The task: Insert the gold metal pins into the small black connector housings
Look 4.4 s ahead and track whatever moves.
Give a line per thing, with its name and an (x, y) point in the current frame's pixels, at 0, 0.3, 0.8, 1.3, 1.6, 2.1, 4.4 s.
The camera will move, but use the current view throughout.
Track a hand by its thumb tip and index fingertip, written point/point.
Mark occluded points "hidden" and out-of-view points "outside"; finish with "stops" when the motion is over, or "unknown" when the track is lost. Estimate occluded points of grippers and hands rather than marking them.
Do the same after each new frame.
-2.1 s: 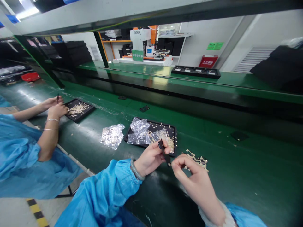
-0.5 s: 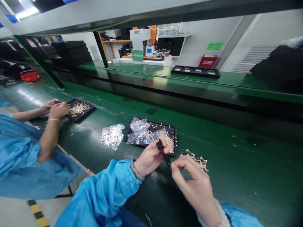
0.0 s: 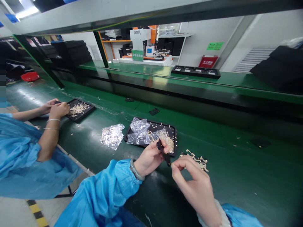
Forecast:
right hand: (175, 166)/(176, 173) (175, 165)/(177, 174) (175, 165)/(177, 173) (173, 167)/(176, 175) (173, 167)/(175, 175) (172, 166)/(175, 175) (175, 164)/(176, 164)

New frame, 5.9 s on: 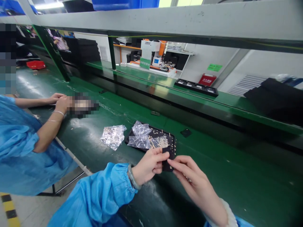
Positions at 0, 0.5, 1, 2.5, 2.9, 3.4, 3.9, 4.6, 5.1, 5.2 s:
black connector housing: (167, 160) (174, 165) (173, 167) (177, 166) (177, 161) (175, 163) (176, 163) (174, 150) stops
left hand: (171, 154)/(167, 157) (175, 158)/(174, 161) (173, 163)/(174, 167) (173, 163)/(176, 167) (171, 159)/(174, 162) (171, 162)/(172, 164) (171, 162)/(173, 162) (163, 156)/(174, 154) (163, 159)/(175, 156) (163, 160)/(175, 156)
right hand: (178, 171)/(168, 163) (179, 164)/(177, 163) (178, 169)/(183, 176) (182, 161)/(178, 169) (179, 165)/(177, 162) (181, 170)/(178, 167) (182, 167)/(183, 164) (184, 162)/(178, 163) (184, 160)/(176, 164) (182, 160)/(175, 164)

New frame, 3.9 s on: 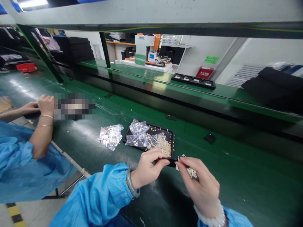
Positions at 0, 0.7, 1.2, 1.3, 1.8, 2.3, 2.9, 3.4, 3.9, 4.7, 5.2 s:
black connector housing: (170, 162) (168, 149) (170, 150) (169, 149) (171, 150) (173, 114) stops
black connector housing: (171, 117) (171, 117) (171, 117) (171, 117) (171, 117) (180, 119) (185, 120) (172, 161) (170, 166) (161, 156) (159, 155)
gold metal pin: hidden hidden hidden hidden hidden hidden hidden hidden hidden (166, 166) (159, 166)
left hand: (169, 160)/(170, 160) (160, 154)/(170, 152) (160, 157)/(172, 154) (160, 158)/(172, 154) (166, 163)/(174, 157) (162, 153)/(168, 146) (159, 146)/(164, 143) (170, 156)/(171, 157) (168, 161)/(170, 157) (162, 150)/(162, 143) (161, 150)/(158, 147)
right hand: (180, 164)/(180, 161) (181, 159)/(176, 161) (181, 157)/(173, 161) (179, 158)/(172, 161) (173, 157)/(172, 163) (176, 118)/(176, 118) (187, 120)/(187, 123) (181, 160)/(177, 156) (177, 153)/(174, 153) (169, 163)/(171, 174) (162, 164)/(163, 174)

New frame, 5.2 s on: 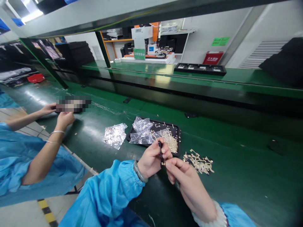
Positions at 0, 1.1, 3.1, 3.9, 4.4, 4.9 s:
black connector housing: (161, 153) (162, 154) hidden (171, 147) (171, 146) (167, 147)
gold metal pin: (164, 163) (165, 164) hidden (175, 156) stops

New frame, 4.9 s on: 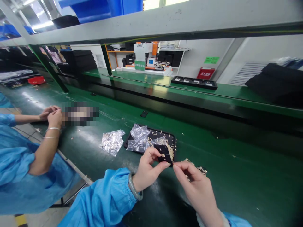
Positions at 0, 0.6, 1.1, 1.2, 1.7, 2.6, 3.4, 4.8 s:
black connector housing: (163, 154) (163, 151) (169, 164) (169, 165) (169, 165) (170, 166) (169, 163) (218, 142)
left hand: (168, 164)/(159, 157) (167, 159)/(160, 148) (169, 159)/(168, 161) (168, 158)/(167, 161) (167, 161)/(169, 164) (166, 162)/(169, 165) (165, 160)/(169, 163) (174, 175)/(176, 175)
right hand: (175, 167)/(174, 170) (180, 170)/(173, 161) (176, 164)/(174, 166) (175, 164)/(173, 167) (172, 165)/(176, 174) (172, 167)/(176, 175) (174, 162)/(169, 166) (192, 159)/(189, 157)

